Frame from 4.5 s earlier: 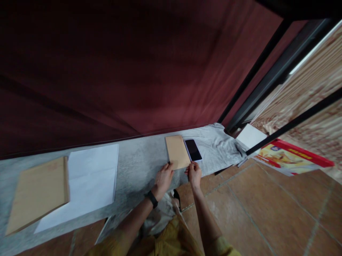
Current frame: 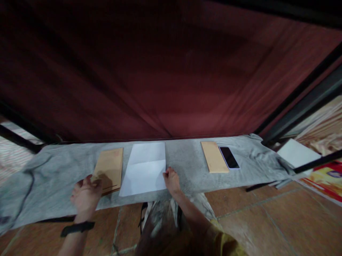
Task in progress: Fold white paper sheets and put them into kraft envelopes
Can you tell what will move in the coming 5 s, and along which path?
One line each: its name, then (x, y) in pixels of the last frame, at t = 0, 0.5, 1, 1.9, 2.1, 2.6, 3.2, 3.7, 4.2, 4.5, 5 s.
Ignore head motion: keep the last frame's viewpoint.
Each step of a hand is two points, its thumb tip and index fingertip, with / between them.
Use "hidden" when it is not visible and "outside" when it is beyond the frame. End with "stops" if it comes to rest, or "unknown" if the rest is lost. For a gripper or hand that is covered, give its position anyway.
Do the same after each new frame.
white paper sheet: (145, 167) (161, 174) (167, 176) (173, 179) (176, 165) (187, 143) (185, 163) stops
right hand: (166, 175)/(165, 174) (180, 181)/(183, 182) (188, 177)/(186, 178) (190, 169)/(193, 171) (193, 160)/(196, 161) (206, 147)/(206, 147) (205, 184)/(199, 177) (204, 184)/(198, 177) (205, 185)/(198, 178) (195, 184)/(192, 174) (193, 189)/(193, 176)

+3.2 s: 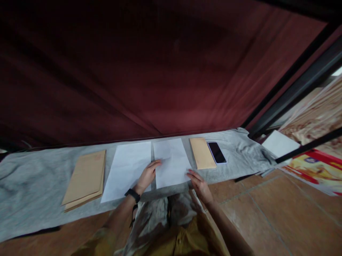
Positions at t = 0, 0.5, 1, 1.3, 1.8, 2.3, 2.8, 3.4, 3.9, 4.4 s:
left hand: (154, 170)/(162, 165) (154, 171)/(164, 165) (179, 190)/(181, 179) (178, 191)/(179, 178) (176, 193)/(173, 178) (173, 193)/(168, 179) (178, 191)/(175, 177) stops
right hand: (193, 182)/(186, 176) (191, 182)/(185, 176) (192, 183)/(185, 177) (182, 184)/(179, 173) (180, 188)/(180, 175) (188, 188)/(188, 176) (177, 174)/(174, 166) (168, 155)/(166, 149) (171, 148)/(170, 142) (179, 182)/(176, 172)

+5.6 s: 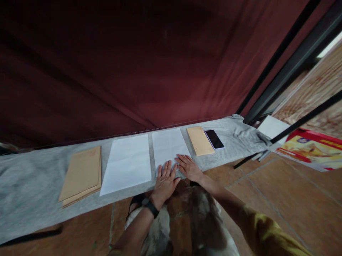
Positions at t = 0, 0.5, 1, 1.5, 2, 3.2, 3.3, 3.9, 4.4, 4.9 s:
left hand: (177, 178)/(177, 165) (171, 160)/(172, 156) (172, 144)/(169, 137) (175, 161)/(175, 152) (166, 176)/(176, 163) (159, 176)/(164, 165) (160, 170)/(162, 167) (159, 156)/(159, 158) (155, 158)/(161, 156) (149, 163)/(163, 157)
right hand: (179, 167)/(174, 160) (176, 160)/(173, 151) (173, 163)/(173, 153) (176, 162)/(174, 154) (181, 175)/(175, 159) (186, 159)/(187, 162) (186, 156)/(186, 160) (186, 155)/(185, 155) (184, 154)/(180, 153) (185, 155)/(182, 155)

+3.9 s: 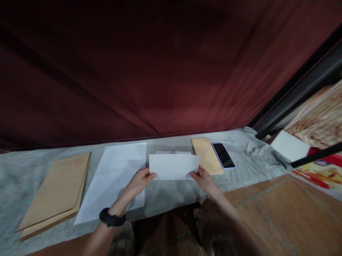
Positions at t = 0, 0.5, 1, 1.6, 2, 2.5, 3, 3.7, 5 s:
white paper sheet: (174, 166) (171, 172) (173, 176) (171, 180) (171, 165) stops
left hand: (158, 175)/(158, 176) (153, 177)/(161, 174) (145, 183)/(163, 177) (152, 199)/(160, 191) (156, 174)/(151, 182) (154, 164)/(151, 167) (154, 161)/(151, 163) stops
right hand: (190, 174)/(189, 174) (189, 174)/(184, 172) (190, 177)/(186, 175) (188, 198)/(182, 193) (189, 174)/(192, 181) (189, 164)/(190, 168) (187, 162)/(189, 164) (187, 164)/(189, 166) (171, 171)/(171, 160)

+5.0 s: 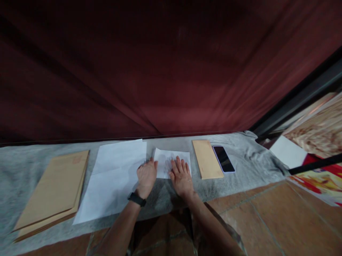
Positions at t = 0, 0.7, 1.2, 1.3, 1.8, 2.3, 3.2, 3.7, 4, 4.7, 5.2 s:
white paper sheet: (172, 164) (171, 164) (170, 163) (170, 164) (170, 163) (170, 164) (165, 167) (168, 170) (168, 169) (168, 172) (168, 168)
left hand: (155, 162)/(151, 162) (155, 162)/(153, 159) (175, 178)/(171, 165) (173, 178)/(170, 166) (170, 180)/(173, 170) (170, 179)/(175, 171) (154, 161)/(155, 158) (158, 164)/(154, 153) (175, 174)/(177, 165) (164, 173)/(167, 164) (161, 190)/(166, 183)
right hand: (171, 173)/(172, 161) (169, 175)/(171, 163) (171, 176)/(171, 164) (172, 175)/(172, 163) (179, 173)/(181, 162) (188, 166)/(189, 162) (175, 180)/(169, 179) (173, 191)/(165, 187) (171, 196)/(164, 193) (179, 193)/(169, 184) (183, 185)/(176, 180)

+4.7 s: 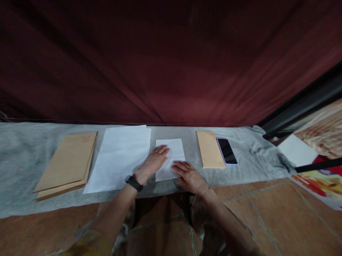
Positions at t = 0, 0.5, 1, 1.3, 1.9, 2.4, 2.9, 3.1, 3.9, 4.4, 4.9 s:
white paper sheet: (170, 159) (170, 155) (170, 151) stops
left hand: (166, 159)/(170, 151) (162, 174)/(168, 168) (161, 158)/(158, 161) (160, 154)/(158, 157) (159, 150)/(157, 151) (159, 146)/(156, 148) (157, 154)/(157, 153) stops
right hand: (179, 178)/(171, 169) (184, 171)/(177, 166) (185, 158)/(184, 162) (184, 155)/(185, 157) stops

